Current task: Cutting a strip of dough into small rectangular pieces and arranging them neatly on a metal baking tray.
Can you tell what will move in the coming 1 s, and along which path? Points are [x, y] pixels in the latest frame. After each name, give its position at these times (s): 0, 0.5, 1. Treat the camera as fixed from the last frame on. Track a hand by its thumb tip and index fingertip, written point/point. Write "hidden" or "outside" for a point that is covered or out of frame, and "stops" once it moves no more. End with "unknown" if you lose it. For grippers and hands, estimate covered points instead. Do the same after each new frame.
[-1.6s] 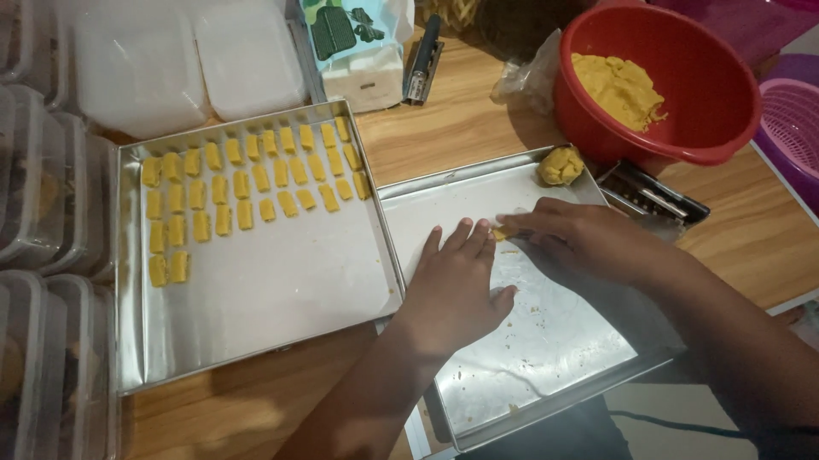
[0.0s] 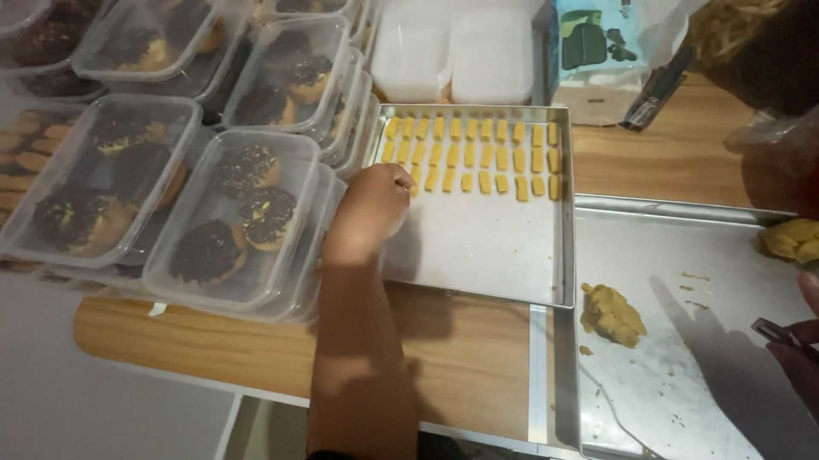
small metal cutter knife: hidden [780, 337] outside
left hand: [393, 190]/[416, 190] [393, 197]/[415, 192] [460, 164]/[460, 167]

